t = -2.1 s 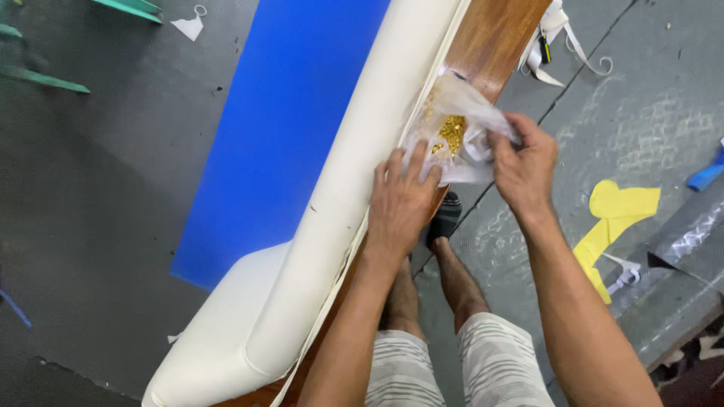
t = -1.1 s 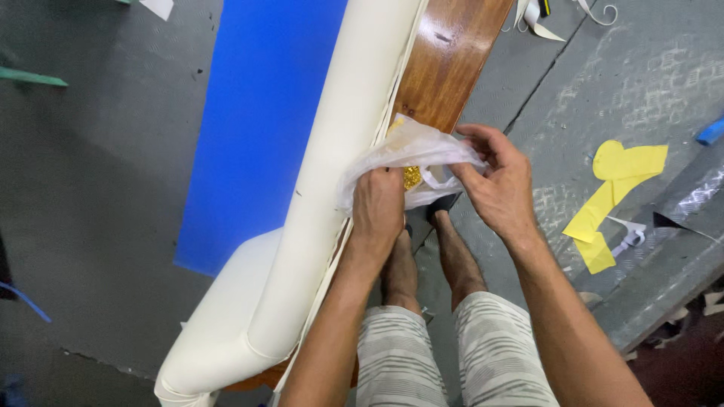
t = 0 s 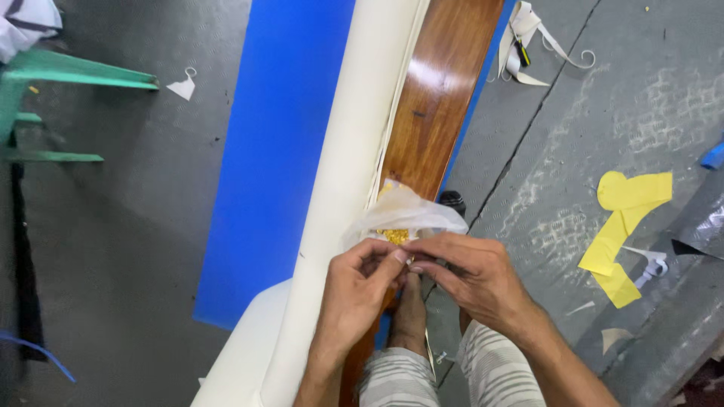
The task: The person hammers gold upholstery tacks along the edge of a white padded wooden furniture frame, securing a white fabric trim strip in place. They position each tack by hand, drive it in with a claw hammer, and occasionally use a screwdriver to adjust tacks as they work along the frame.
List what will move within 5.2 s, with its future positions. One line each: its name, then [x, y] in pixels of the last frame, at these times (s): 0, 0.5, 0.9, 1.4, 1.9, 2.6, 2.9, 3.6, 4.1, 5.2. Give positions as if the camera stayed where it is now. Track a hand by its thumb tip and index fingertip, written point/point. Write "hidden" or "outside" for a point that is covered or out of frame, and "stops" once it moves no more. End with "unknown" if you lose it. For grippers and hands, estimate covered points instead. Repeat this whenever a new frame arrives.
gold upholstery tack: [408, 261] [466, 112] [482, 55] [473, 36] [431, 16] [431, 26] [426, 21] [433, 16] [433, 15] [429, 10]
white fabric trim strip: [382, 153] [405, 72] [412, 60] [408, 48] [413, 58] [424, 54] [422, 55] [427, 50] stops
left hand: [402, 254]/[408, 256] [420, 67]/[405, 60] [419, 46]/[408, 36] [418, 16]/[409, 30] [417, 32]/[411, 51] [423, 32]/[421, 53] [421, 32]/[421, 52] [424, 27]/[425, 46] stops
right hand: [419, 267]/[414, 239] [473, 128]/[470, 117] [488, 73]/[484, 66] [479, 54]/[475, 49] [438, 29]/[432, 27] [441, 33]/[435, 28] [438, 31]/[432, 27] [443, 27]/[439, 22] [445, 26]/[440, 21] [439, 22]/[436, 17]

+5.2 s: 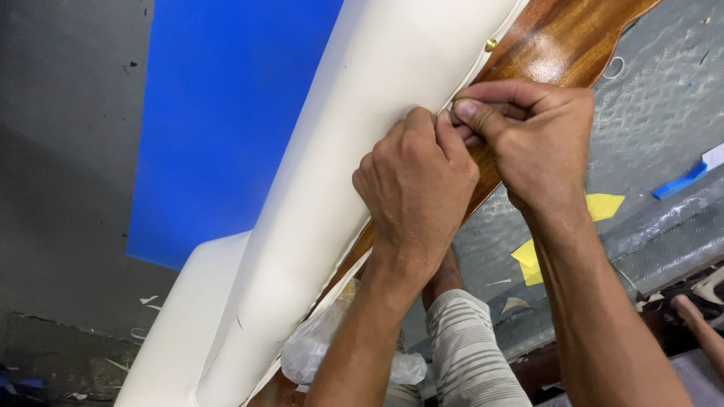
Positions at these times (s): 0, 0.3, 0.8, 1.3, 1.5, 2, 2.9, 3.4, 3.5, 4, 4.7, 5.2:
claw hammer with wooden handle: hidden hidden hidden hidden [568, 116] [543, 118] [535, 117] [501, 137] [509, 142] [500, 140] [517, 162] [507, 135]
gold upholstery tack: [455, 103] [446, 102] [460, 85] stops
white fabric trim strip: [441, 113] [441, 114] [442, 114] [445, 104] [449, 100] [449, 101] [448, 102] [444, 103] [448, 106] [448, 106] [449, 110] [448, 113]
left hand: [445, 118]/[436, 141] [441, 115]/[431, 140] [431, 108]/[423, 135] [436, 98]/[427, 120] [440, 90]/[430, 115] [448, 92]/[438, 113] [446, 97]/[435, 120] [444, 99]/[423, 123] [444, 99]/[423, 121] [445, 94]/[425, 122] [449, 105]/[430, 127] [451, 108]/[431, 132]

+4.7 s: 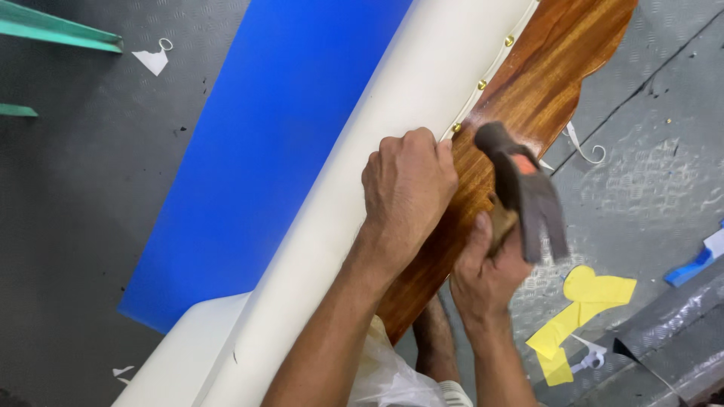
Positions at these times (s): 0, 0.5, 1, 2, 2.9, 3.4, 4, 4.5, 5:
clear plastic bag of gold tacks: [390, 371] [390, 371] [390, 371] [390, 371] [390, 371] [390, 371] [362, 361] [352, 364] [353, 385]
claw hammer with wooden handle: [512, 201] [501, 176] [528, 196] [509, 188] [532, 169] outside outside [600, 20] [600, 20]
white fabric trim strip: [446, 139] [445, 141] [447, 142] [434, 158] [435, 156] [428, 177] stops
left hand: [447, 143]/[431, 163] [448, 145]/[432, 167] [449, 146]/[432, 173] [432, 168]/[415, 181] [431, 167]/[419, 165] [354, 372]/[356, 364] [345, 376]/[342, 360] [334, 383]/[328, 369] [366, 396]/[363, 390]
right hand: [486, 212]/[498, 194] [472, 202]/[486, 187] [483, 204]/[488, 193] [464, 198]/[468, 185] [490, 188]/[491, 176] outside [615, 36]/outside [486, 244]/[497, 201] [431, 398]/[415, 348]

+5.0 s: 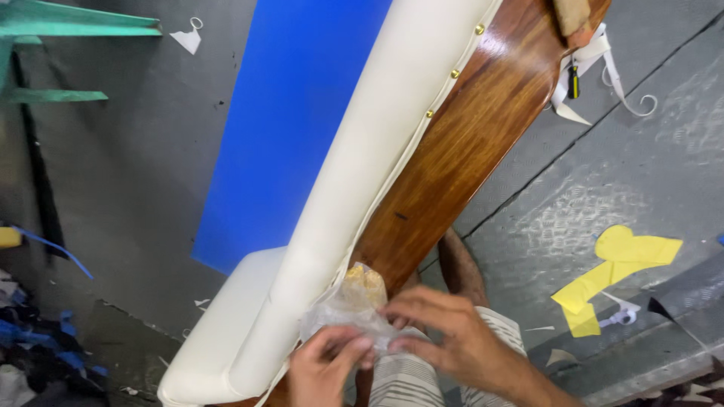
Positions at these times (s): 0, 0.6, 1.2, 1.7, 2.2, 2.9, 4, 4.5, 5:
claw hammer with wooden handle: [571, 16] [571, 16] [571, 16] [571, 16] [571, 16] [571, 16] [571, 16] [579, 39] [586, 61]
gold upholstery tack: hidden [456, 234] [437, 166] [419, 157] [419, 156] [413, 156] stops
white fabric trim strip: [396, 173] [409, 159] [411, 161] [406, 162] stops
left hand: [363, 338]/[362, 333] [415, 170]/[398, 161] [410, 161]/[405, 167] [409, 164]/[404, 180] [408, 171]/[407, 178] [409, 169]/[412, 181] [405, 160]/[401, 179] stops
right hand: [397, 343]/[386, 308] [463, 244]/[462, 233] [448, 167]/[446, 156] [434, 151]/[430, 141] [437, 153]/[433, 144] [433, 153]/[430, 144] [422, 152]/[421, 146] [519, 76]/[526, 67] [558, 37]/[563, 2]

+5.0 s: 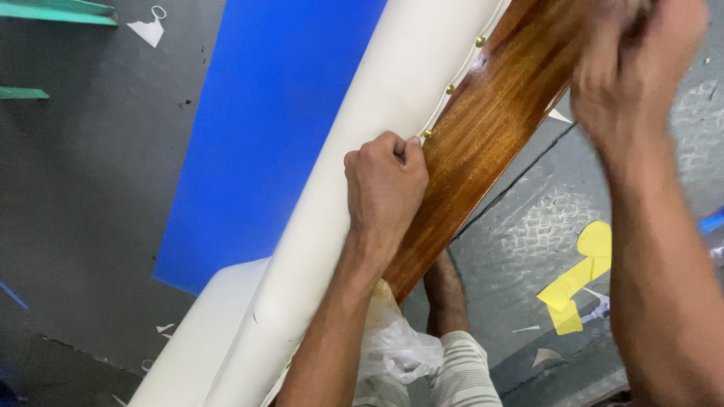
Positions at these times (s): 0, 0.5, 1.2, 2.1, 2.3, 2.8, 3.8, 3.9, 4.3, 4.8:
claw hammer with wooden handle: [628, 16] [498, 191] [507, 196] [498, 188] [478, 190] [501, 176] [504, 218] [512, 211] [535, 175] [533, 159]
white fabric trim strip: [419, 140] [419, 141] [421, 140] [417, 150] [413, 152] [414, 151] [411, 157] [408, 160] [417, 151] [412, 149]
left hand: [415, 139]/[411, 162] [412, 138]/[406, 166] [417, 144]/[411, 173] [419, 156]/[390, 174] [419, 159]/[383, 174] [418, 162]/[382, 180] [415, 168]/[381, 178] [409, 169]/[376, 146] [433, 161]/[345, 97] [420, 156]/[342, 99]
right hand: outside [472, 201]/[472, 186] [476, 200]/[479, 187] [471, 210]/[473, 196] [451, 205]/[457, 194] [466, 202]/[477, 185] [456, 234]/[465, 220] [478, 232]/[484, 217] [526, 197]/[555, 176] [525, 190]/[547, 139]

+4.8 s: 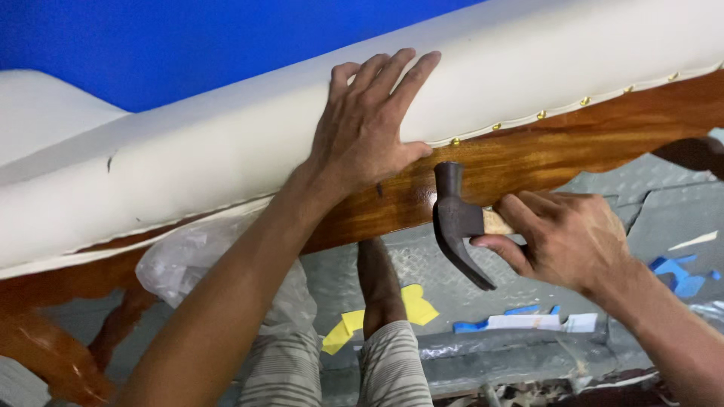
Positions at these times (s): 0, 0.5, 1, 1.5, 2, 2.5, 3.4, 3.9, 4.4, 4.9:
clear plastic bag of gold tacks: [215, 266] [215, 266] [215, 266] [215, 266] [215, 266] [215, 266] [215, 266] [215, 266] [215, 266] [249, 266]
claw hammer with wooden handle: [480, 222] [500, 204] [495, 233] [495, 201] [517, 235] [516, 185] [533, 237] [516, 192] [631, 179] [619, 161]
white fabric trim strip: [432, 146] [435, 145] [434, 145] [433, 147] [434, 147] [433, 147] [434, 147] [435, 147] [358, 174] [358, 174]
left hand: [424, 156]/[431, 55] [427, 154]/[431, 55] [425, 151]/[431, 52] [427, 155]/[435, 49] [430, 153]/[437, 45] [426, 153]/[436, 45] [427, 156]/[437, 48] [431, 154]/[439, 42] [428, 164]/[443, 45] [226, 300]/[235, 281]
right hand: [482, 241]/[517, 217] [504, 233]/[542, 211] [505, 248]/[536, 217] [497, 226]/[538, 200] [534, 245]/[563, 216] [532, 220]/[555, 184] [534, 243]/[564, 207] [535, 216]/[566, 185] [615, 190]/[618, 194] unknown

